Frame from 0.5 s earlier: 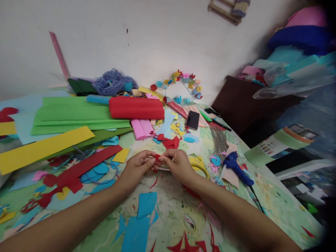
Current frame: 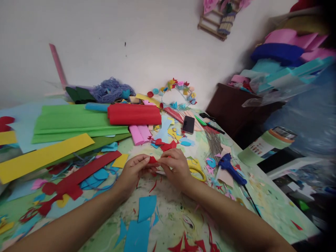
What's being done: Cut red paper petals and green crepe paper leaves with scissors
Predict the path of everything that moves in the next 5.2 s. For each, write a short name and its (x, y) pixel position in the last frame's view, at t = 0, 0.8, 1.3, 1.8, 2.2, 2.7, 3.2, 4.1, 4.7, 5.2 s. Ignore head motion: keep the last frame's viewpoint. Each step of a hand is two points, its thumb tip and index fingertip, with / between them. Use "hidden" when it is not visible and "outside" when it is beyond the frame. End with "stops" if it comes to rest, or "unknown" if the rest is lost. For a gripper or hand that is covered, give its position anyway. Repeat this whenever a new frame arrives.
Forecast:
small folded red paper piece: (153, 161) (153, 164) (155, 163) (158, 166) (157, 167) (153, 163) (152, 161) (151, 159) (168, 176) (169, 184)
scissors with red and yellow handles: (189, 173) (189, 173) (189, 173) (189, 173) (189, 173) (179, 176) (180, 175) (190, 160) (188, 170) (184, 178)
left hand: (153, 158)/(154, 161) (153, 159)/(154, 157) (154, 160)/(154, 160) (157, 164)/(156, 162) (157, 166)/(155, 161) (156, 160)/(150, 156) (155, 159)/(148, 151) (153, 158)/(146, 150) (168, 175)/(165, 163) (173, 181)/(170, 173)
right hand: (160, 161)/(157, 164) (161, 164)/(153, 166) (160, 163)/(156, 161) (161, 163)/(157, 163) (161, 162)/(159, 162) (179, 171)/(175, 166) (191, 185)/(182, 175) (193, 165)/(186, 150) (173, 180)/(178, 167) (172, 188)/(175, 175)

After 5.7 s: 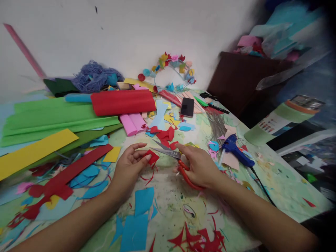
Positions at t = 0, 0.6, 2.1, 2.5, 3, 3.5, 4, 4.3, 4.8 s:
scissors with red and yellow handles: (179, 158) (178, 163) stops
right hand: (176, 168)/(175, 147) (174, 172)/(171, 149) (174, 172)/(172, 154) stops

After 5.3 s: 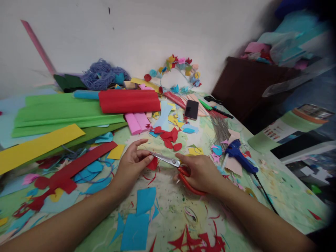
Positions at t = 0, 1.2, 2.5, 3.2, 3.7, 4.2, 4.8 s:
small folded red paper piece: (153, 163) (167, 180) (156, 161) (155, 161) (156, 163) (154, 159) (150, 159)
scissors with red and yellow handles: (180, 167) (174, 176) (182, 166) stops
left hand: (154, 155)/(148, 140) (169, 178)/(160, 146) (156, 160)/(149, 141) (157, 160)/(149, 141) (156, 159)/(149, 140) (154, 156)/(145, 139) (152, 154)/(143, 138)
right hand: (178, 173)/(175, 156) (174, 182)/(167, 156) (182, 173)/(180, 161) (178, 178)/(176, 158) (180, 176)/(177, 159) (177, 178)/(180, 162) (177, 178)/(182, 166)

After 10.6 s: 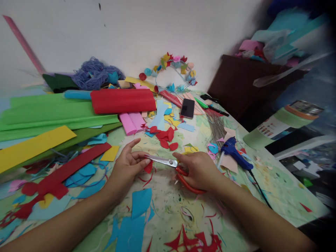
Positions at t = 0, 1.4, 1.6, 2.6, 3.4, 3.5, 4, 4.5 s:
small folded red paper piece: (149, 166) (149, 164) (148, 162) (151, 156) (145, 152) (142, 149) (142, 152) (144, 154)
scissors with red and yellow handles: (176, 167) (177, 163) (178, 162) (166, 147) (167, 152) (167, 152) (164, 156) (172, 153)
left hand: (152, 160)/(141, 139) (152, 158)/(141, 138) (151, 156)/(142, 138) (153, 161)/(150, 155) (149, 155)/(145, 149) (147, 154)/(140, 146) (146, 151)/(146, 152) (147, 152)/(143, 159)
right hand: (175, 174)/(173, 157) (175, 171)/(174, 153) (173, 171)/(174, 154) (156, 154)/(157, 138) (162, 159)/(165, 146) (162, 159)/(167, 146) (161, 162)/(161, 147) (173, 158)/(172, 149)

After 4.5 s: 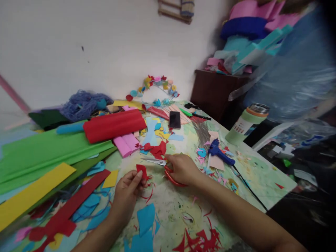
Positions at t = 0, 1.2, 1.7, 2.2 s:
scissors with red and yellow handles: (166, 165) (193, 143) (178, 155) (172, 159)
left hand: (144, 170)/(142, 177) (157, 153)/(157, 147) unknown
right hand: (168, 169)/(166, 162) (188, 154)/(186, 141) (182, 163)/(176, 150) (180, 166)/(173, 154)

